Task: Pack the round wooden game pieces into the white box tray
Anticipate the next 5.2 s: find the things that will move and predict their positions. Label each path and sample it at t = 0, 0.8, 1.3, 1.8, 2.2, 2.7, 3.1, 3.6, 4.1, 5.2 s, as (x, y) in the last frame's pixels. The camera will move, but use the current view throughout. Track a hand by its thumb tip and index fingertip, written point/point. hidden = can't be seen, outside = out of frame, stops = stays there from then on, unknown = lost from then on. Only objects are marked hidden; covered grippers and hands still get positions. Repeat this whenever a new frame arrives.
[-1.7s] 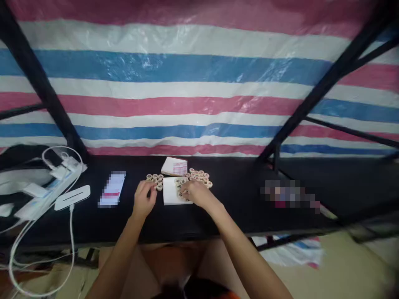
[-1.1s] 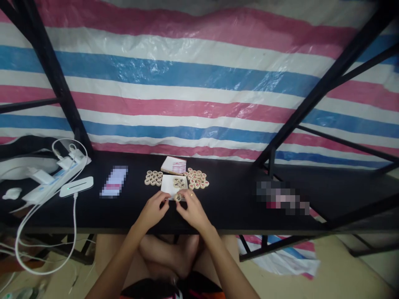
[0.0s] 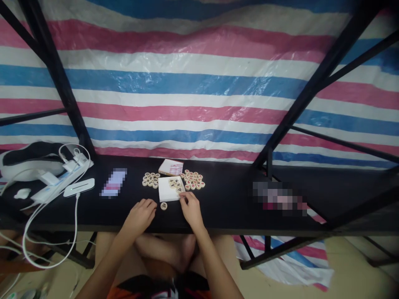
round wooden piece, dark character: (164, 206) (153, 188) (154, 187) hidden hidden hidden hidden hidden hidden hidden
round wooden piece, dark character: hidden hidden (173, 182) (171, 192) (170, 204) (169, 204) (161, 205) (150, 190) hidden hidden
left hand: (155, 210)/(158, 210) (154, 197)/(157, 192) (160, 201)/(162, 194) (155, 199)/(158, 195) (157, 198)/(160, 198) (167, 208)/(172, 205) (161, 207)/(164, 205) (150, 193)/(153, 188) (159, 183)/(163, 180) (169, 180)/(174, 180)
right hand: (183, 198)/(178, 197) (183, 196)/(179, 195) (174, 186)/(172, 185) (171, 196)/(169, 192) (172, 207)/(169, 204) (173, 207)/(168, 202) (185, 199)/(182, 192) (182, 200)/(179, 194) stops

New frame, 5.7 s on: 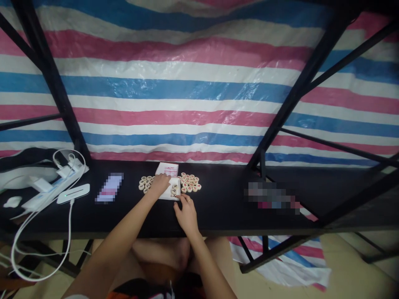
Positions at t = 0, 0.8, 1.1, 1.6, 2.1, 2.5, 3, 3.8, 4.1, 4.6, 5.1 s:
round wooden piece, dark character: (169, 180) (167, 176) (147, 179) (138, 189) (144, 194) hidden hidden hidden hidden hidden hidden
round wooden piece, dark character: hidden hidden (164, 192) (164, 192) (164, 192) (164, 191) (166, 206) (152, 197) (153, 196) stops
left hand: (170, 183)/(171, 180) (165, 180)/(169, 179) (150, 181)/(151, 178) (140, 189)/(142, 189) (147, 194)/(146, 201) (150, 195)/(149, 201) (159, 207)/(161, 207) (150, 202)/(153, 201) (150, 203)/(155, 197) (147, 203)/(155, 199) (148, 204)/(154, 202)
right hand: (179, 202)/(177, 196) (179, 202)/(177, 196) (179, 202)/(178, 196) (179, 202)/(178, 196) (181, 202)/(178, 195) (164, 191)/(162, 186) (169, 207)/(166, 205) (176, 204)/(173, 196) (175, 206)/(171, 197) (176, 188)/(173, 185) (173, 187)/(169, 183)

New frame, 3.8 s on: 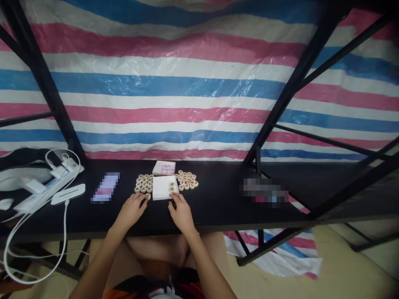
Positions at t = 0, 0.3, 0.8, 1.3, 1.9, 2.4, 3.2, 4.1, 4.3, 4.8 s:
round wooden piece, dark character: (171, 184) (171, 184) (171, 184) (169, 184) (165, 203) (151, 203) (144, 194) stops
round wooden piece, dark character: (171, 189) (171, 189) (171, 189) (171, 189) (171, 189) (171, 189) (169, 189) (167, 206) (167, 207) (139, 197)
left hand: (145, 201)/(149, 200) (146, 202)/(151, 196) (143, 202)/(151, 198) (144, 203)/(150, 202) (159, 212)/(166, 202) (150, 207)/(154, 205) (145, 202)/(148, 200) (160, 210)/(165, 206) (163, 212)/(169, 207) (137, 200)/(137, 201)
right hand: (172, 202)/(169, 195) (171, 204)/(166, 195) (172, 187)/(169, 184) (169, 185)/(164, 182) (172, 205)/(166, 200) (175, 203)/(169, 198) (169, 189)/(166, 185) (167, 210)/(165, 206) (173, 205)/(169, 201) (176, 201)/(172, 195)

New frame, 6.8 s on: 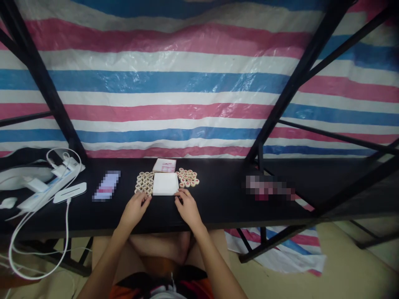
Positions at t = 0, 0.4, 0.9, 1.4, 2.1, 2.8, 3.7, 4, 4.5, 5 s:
left hand: (150, 197)/(147, 203) (151, 201)/(153, 203) (150, 200)/(153, 198) (146, 197)/(147, 193) (147, 198)/(143, 184) (146, 197)/(143, 186) (146, 198)/(143, 186) (146, 197)/(143, 186) (163, 201)/(167, 199) (164, 203)/(169, 195)
right hand: (178, 198)/(173, 195) (179, 197)/(176, 191) (178, 198)/(175, 192) (178, 198)/(174, 191) (178, 198)/(174, 193) (178, 197)/(174, 193) (178, 198)/(173, 193) (181, 193)/(176, 189) (180, 166)/(178, 164) (201, 188)/(198, 183)

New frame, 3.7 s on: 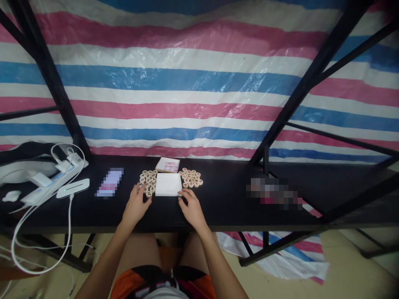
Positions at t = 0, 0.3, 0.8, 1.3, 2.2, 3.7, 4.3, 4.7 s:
round wooden piece, red character: hidden hidden hidden (201, 184) (178, 189) (178, 192) stops
round wooden piece, red character: hidden hidden hidden hidden hidden (188, 186) (189, 186) (173, 189)
left hand: (149, 196)/(146, 184) (149, 196)/(146, 184) (166, 201)/(170, 198) (166, 202)/(172, 194) (168, 204)/(172, 196) stops
right hand: (181, 198)/(177, 192) (184, 193)/(179, 189) (184, 166)/(181, 163) (205, 188)/(201, 184) (180, 189)/(177, 188) (186, 189)/(186, 189) (188, 189)/(187, 188) (175, 190)/(172, 189)

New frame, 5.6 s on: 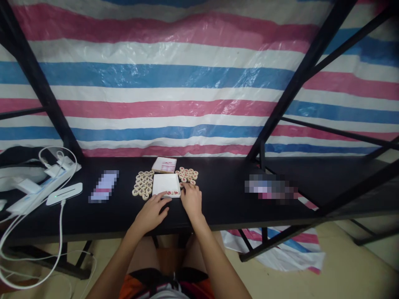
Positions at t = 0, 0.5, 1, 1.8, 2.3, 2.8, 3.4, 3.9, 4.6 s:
round wooden piece, red character: (185, 184) (185, 185) (177, 190) stops
round wooden piece, red character: hidden hidden hidden hidden (189, 181) (188, 187) (162, 193) (166, 195) (166, 195)
left hand: (166, 208)/(172, 200) (166, 208)/(172, 200) (166, 208)/(171, 201) (167, 208)/(171, 202) (166, 208)/(171, 202) (166, 208)/(171, 202) (158, 201)/(162, 198) (162, 202)/(166, 195) (161, 202)/(166, 197)
right hand: (185, 189)/(182, 184) (184, 187)/(184, 187) (176, 189)/(173, 187) (173, 189)/(171, 190) (186, 189)/(183, 182) (190, 190)/(186, 187) (163, 196)/(159, 197) (185, 187)/(179, 181) (185, 187)/(184, 185)

